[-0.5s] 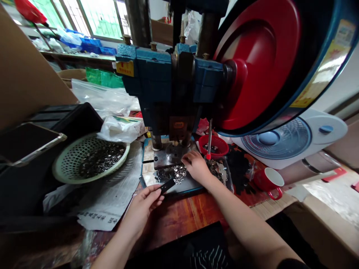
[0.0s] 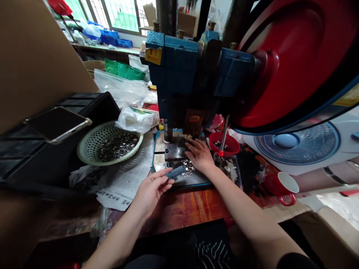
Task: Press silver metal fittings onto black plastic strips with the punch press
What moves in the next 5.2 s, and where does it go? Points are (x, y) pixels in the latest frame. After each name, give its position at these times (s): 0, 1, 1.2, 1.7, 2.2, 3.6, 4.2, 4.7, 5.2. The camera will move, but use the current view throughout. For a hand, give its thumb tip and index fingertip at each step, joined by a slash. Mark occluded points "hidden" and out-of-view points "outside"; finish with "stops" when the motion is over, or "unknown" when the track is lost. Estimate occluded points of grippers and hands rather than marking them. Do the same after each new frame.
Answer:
black plastic strip: (176, 173) (184, 152) (186, 141) stops
left hand: (167, 178)/(170, 169) (180, 154)/(182, 151) (182, 143)/(183, 142) (182, 143)/(186, 139) (178, 153)/(178, 151) (174, 180)/(175, 177) (176, 183)/(177, 178) (174, 183)/(179, 176) (179, 141)/(179, 139)
right hand: (187, 152)/(186, 144) (189, 154)/(187, 151) (189, 143)/(188, 142) (189, 143)/(187, 140) (205, 152)/(201, 151) (201, 171)/(198, 171) (186, 145)/(184, 144) (186, 147)/(184, 145) (191, 143)/(188, 140)

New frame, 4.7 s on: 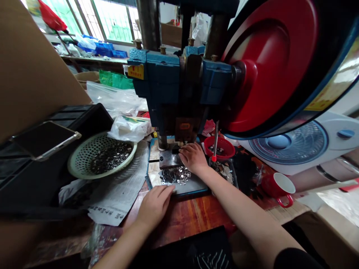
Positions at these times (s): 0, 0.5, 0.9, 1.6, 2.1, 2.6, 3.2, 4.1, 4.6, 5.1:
left hand: (169, 193)/(174, 185) (172, 149)/(173, 146) (175, 148)/(176, 148) (174, 148)/(175, 149) (166, 152)/(166, 151) (165, 178)/(166, 174) (185, 217)/(190, 216) outside outside outside
right hand: (180, 154)/(178, 152) (185, 150)/(182, 147) (185, 154)/(180, 149) (184, 156)/(179, 151) (211, 152)/(200, 153) (219, 156)/(204, 159) (211, 143)/(209, 142) outside/(302, 266) (290, 232)/(291, 215) (285, 228)/(283, 217)

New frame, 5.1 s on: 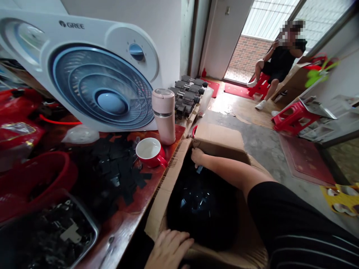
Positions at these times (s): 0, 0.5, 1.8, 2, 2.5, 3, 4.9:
bunch of black plastic strips: hidden hidden hidden hidden (203, 166) (179, 240) hidden
left hand: (185, 261)/(192, 241) (186, 263)/(193, 241) (183, 258)/(193, 242) (182, 260)/(193, 242) (184, 268)/(195, 244) outside/(182, 254) outside/(176, 256)
right hand: (195, 168)/(191, 160) (187, 167)/(187, 159) (196, 168)/(193, 164) (194, 167)/(192, 163) (201, 169)/(202, 169) (165, 228)/(169, 221) (217, 198)/(216, 188)

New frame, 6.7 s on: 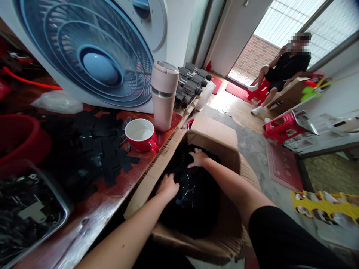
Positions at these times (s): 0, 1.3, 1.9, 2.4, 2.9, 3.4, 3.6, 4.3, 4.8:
bunch of black plastic strips: hidden hidden hidden hidden (192, 170) (190, 177) (187, 186) hidden hidden
left hand: (176, 184)/(175, 175) (177, 183)/(177, 176) (177, 183)/(177, 176) (177, 182)/(178, 176) (178, 182)/(179, 176) (179, 177)/(176, 172) (175, 174)/(172, 171) outside unknown
right hand: (189, 170)/(189, 154) (189, 174)/(187, 164) (196, 164)/(196, 153) (194, 163)/(194, 153) (208, 157)/(209, 149) (203, 165)/(203, 162) (202, 170)/(200, 169) (125, 259)/(127, 241) unknown

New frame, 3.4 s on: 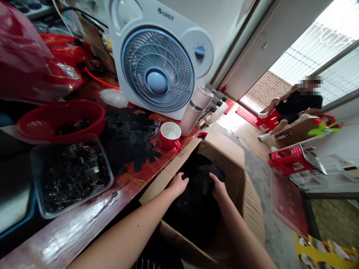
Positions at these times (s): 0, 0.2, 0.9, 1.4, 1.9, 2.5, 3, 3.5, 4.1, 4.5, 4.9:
left hand: (187, 179)/(184, 174) (185, 175)/(181, 173) outside/(124, 224) unknown
right hand: (210, 174)/(210, 171) (210, 177)/(208, 177) (158, 219)/(156, 210) unknown

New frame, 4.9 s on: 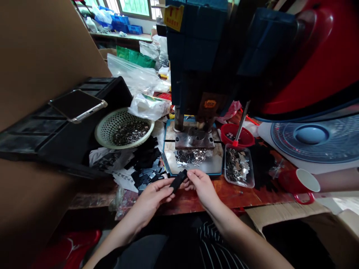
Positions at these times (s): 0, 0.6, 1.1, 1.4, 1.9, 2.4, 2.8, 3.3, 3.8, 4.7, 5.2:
black plastic strip: (179, 180) (194, 180) (186, 178) (185, 177) (183, 164) (185, 160) (189, 161) (190, 165) (193, 145) (194, 129) (196, 131)
black plastic strip: hidden (173, 176) (172, 175) (169, 173) (162, 163) (164, 160) (172, 167) (170, 168) (180, 145) (176, 146) (174, 147)
left hand: (175, 188)/(176, 180) (177, 182)/(176, 177) (188, 176)/(185, 174) (182, 172)/(178, 168) (176, 164)/(174, 159) (178, 162)/(176, 158) (172, 155)/(182, 154) (163, 153)/(183, 151) (190, 142)/(189, 141) (191, 132)/(193, 129) (184, 146)/(184, 146)
right hand: (188, 171)/(186, 177) (198, 168)/(196, 174) (205, 166)/(201, 165) (200, 166)/(197, 166) (198, 131)/(196, 130) (203, 130)/(200, 131) (195, 164)/(193, 161) (201, 169)/(193, 168) (200, 144)/(198, 141) (198, 131)/(196, 128) (212, 136)/(209, 134)

